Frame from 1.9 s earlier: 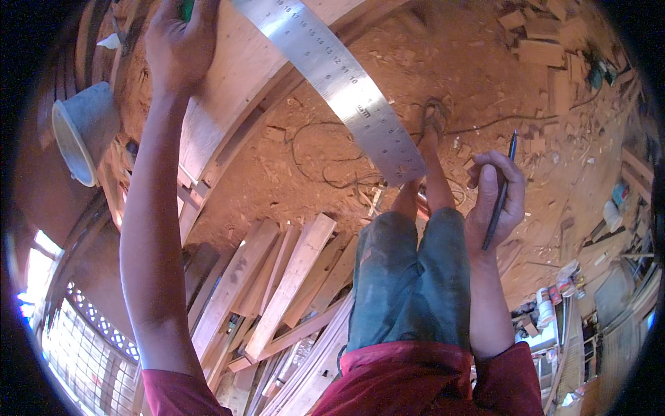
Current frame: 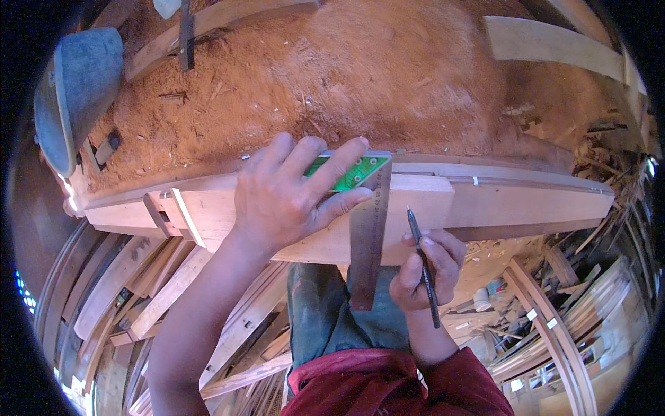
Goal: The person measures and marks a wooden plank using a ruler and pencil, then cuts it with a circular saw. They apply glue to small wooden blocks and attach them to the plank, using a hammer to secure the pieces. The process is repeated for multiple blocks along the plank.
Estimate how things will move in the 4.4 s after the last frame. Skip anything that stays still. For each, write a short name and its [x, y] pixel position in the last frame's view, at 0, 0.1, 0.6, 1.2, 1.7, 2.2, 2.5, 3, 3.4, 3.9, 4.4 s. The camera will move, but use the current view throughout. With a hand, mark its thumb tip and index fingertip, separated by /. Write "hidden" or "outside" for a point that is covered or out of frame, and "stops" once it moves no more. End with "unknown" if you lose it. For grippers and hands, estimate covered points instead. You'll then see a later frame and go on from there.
steel try square with green handle: [369, 208] [369, 209] [272, 205] [330, 230] [361, 242] [362, 245] [363, 242] [363, 231] [359, 221] [353, 179] [355, 164]
black marking pencil: [423, 267] [417, 265] [492, 334] [360, 288] [380, 275] [381, 275] [382, 277] [383, 279] [382, 280] [381, 277] [463, 308]
left hand: [356, 197]/[356, 143] [356, 198]/[356, 144] [253, 218]/[230, 153] [317, 286]/[321, 280] [316, 266]/[363, 234] [316, 258]/[363, 232] [313, 261]/[358, 229] [317, 262]/[365, 238] [319, 268]/[362, 240] [316, 269]/[366, 247] [305, 286]/[365, 255]
right hand: [409, 257]/[424, 241] [405, 258]/[421, 238] [502, 339]/[497, 310] [339, 288]/[337, 278] [363, 273]/[347, 263] [365, 271]/[347, 262] [366, 270]/[349, 260] [366, 267]/[349, 261] [364, 265]/[349, 257] [359, 263]/[350, 253] [481, 307]/[467, 278]

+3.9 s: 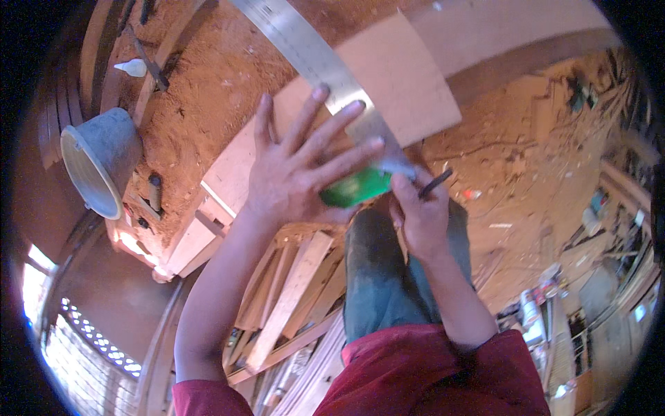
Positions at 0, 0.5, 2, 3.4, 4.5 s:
steel try square with green handle: [332, 88] [327, 73] [333, 64] stops
black marking pencil: [433, 185] [507, 110] [351, 86] [360, 87] [418, 168]
left hand: [354, 202]/[379, 142] [351, 228]/[383, 151] [354, 220]/[385, 151] [356, 219]/[385, 154] [349, 216]/[383, 146]
right hand: [397, 175]/[385, 171] [548, 126]/[498, 94] [376, 96]/[366, 79] [379, 96]/[369, 79] [416, 157]/[410, 144]

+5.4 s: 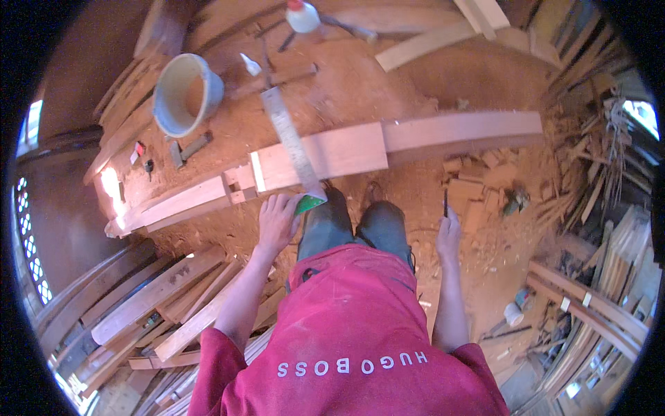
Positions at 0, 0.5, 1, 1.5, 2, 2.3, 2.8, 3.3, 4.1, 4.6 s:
steel try square with green handle: [296, 154] [232, 90] [236, 79] [238, 86] [238, 86] [238, 86] [238, 86] hidden hidden hidden
black marking pencil: [446, 204] [295, 103] [274, 67] [275, 67] hidden hidden hidden hidden hidden hidden
short wide wooden plank: [322, 156] [322, 156] [322, 156] [322, 156] [375, 142] [505, 123] [526, 126] [514, 113] [508, 105] [528, 128]
blue and grey circular saw: [514, 201] [514, 201] [514, 201] [514, 201] [514, 201] [514, 201] [514, 201] [514, 201] [534, 223] [561, 225]
left hand: [297, 214]/[300, 194] [241, 151]/[237, 129] [249, 116]/[244, 97] [285, 156]/[284, 120] [350, 176]/[353, 128] [486, 147]/[497, 104] [511, 143]/[524, 108] [518, 131]/[513, 101] [508, 113]/[501, 94] [520, 124]/[512, 106]
right hand: [445, 215]/[444, 206] [305, 119]/[310, 107] [281, 81]/[288, 74] [328, 100]/[334, 97] [455, 253]/[457, 252] [470, 289]/[471, 288] [510, 254]/[510, 253] [507, 211]/[508, 207] [537, 219]/[539, 215] [560, 244]/[561, 242]

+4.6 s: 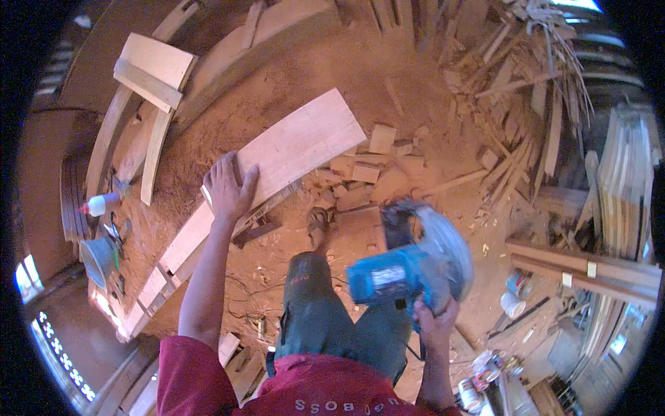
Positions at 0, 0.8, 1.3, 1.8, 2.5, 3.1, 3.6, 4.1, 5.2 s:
short wide wooden plank: [289, 149] [259, 133] [276, 106] [281, 102] [284, 99] [285, 96] [287, 98] [290, 96] [295, 95]
blue and grey circular saw: [418, 265] [340, 220] [339, 215] [339, 214] [339, 212] [336, 211] [336, 210] [337, 210] [335, 205]
left hand: [251, 167]/[232, 153] [218, 150]/[210, 152] [212, 160]/[215, 159] [213, 163]/[212, 151] [214, 167]/[215, 156] [216, 168]/[217, 157] [218, 170]/[220, 160] [219, 170]/[222, 160] [223, 170]/[229, 161]
right hand: [417, 302]/[431, 289] [300, 286]/[312, 252] [289, 269]/[306, 244] [289, 266]/[303, 245] [291, 260]/[304, 244] [288, 262]/[303, 239] [287, 260]/[301, 236] [288, 259]/[301, 240] [283, 256]/[298, 232]

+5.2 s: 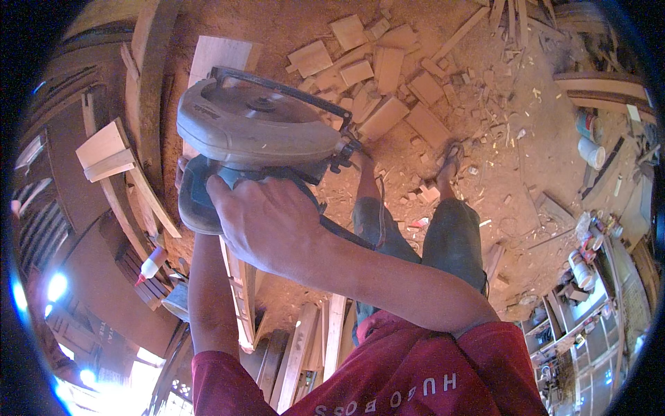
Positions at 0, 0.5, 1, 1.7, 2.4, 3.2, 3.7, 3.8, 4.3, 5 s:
short wide wooden plank: [210, 62] [212, 60] [213, 59] [217, 56] [220, 56] [222, 55] [223, 55] stops
blue and grey circular saw: [258, 132] [256, 129] [253, 127] [248, 126] [241, 123] [235, 121] [230, 119] [229, 119] [222, 116] [216, 112]
left hand: [196, 169]/[199, 158] [197, 168]/[200, 157] [197, 168]/[201, 156] [198, 163]/[203, 151] [203, 166]/[209, 154] [201, 165]/[209, 153] [200, 164]/[209, 151] [201, 165]/[210, 152] [200, 168]/[210, 155] [208, 163]/[212, 156]
right hand: [229, 223]/[227, 189] [226, 221]/[226, 190] [222, 219]/[222, 189] [217, 216]/[219, 188] [209, 212]/[212, 184] [205, 208]/[206, 179] [201, 204]/[202, 177] [200, 203]/[202, 177] [194, 199]/[195, 175] [186, 193]/[190, 172]

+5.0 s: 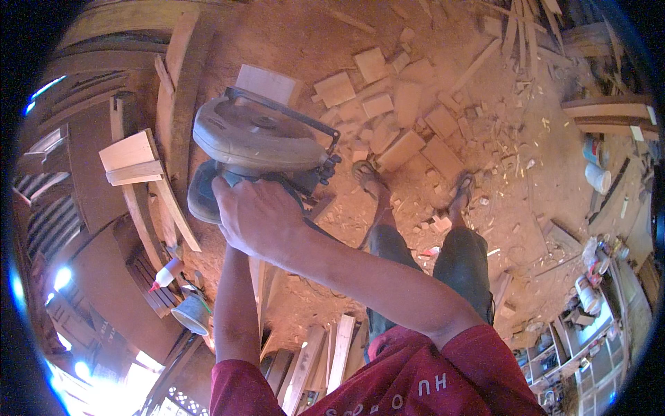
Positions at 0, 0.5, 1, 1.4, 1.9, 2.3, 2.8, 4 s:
blue and grey circular saw: [260, 142] [254, 141] [249, 139] [249, 135] [242, 135] [235, 133] [238, 120] [454, 60]
left hand: [241, 186]/[244, 179] [227, 197]/[236, 175] [218, 197]/[223, 184] [235, 179]/[227, 174] [208, 189]/[216, 170] [206, 192]/[216, 166] [204, 201]/[209, 185] [346, 60]/[327, 64]
right hand: [227, 214]/[233, 195] [221, 210]/[225, 190] [217, 211]/[222, 190] [213, 208]/[219, 185] [209, 205]/[214, 185] [202, 199]/[206, 181] [211, 207]/[212, 158] [457, 84]/[454, 77]

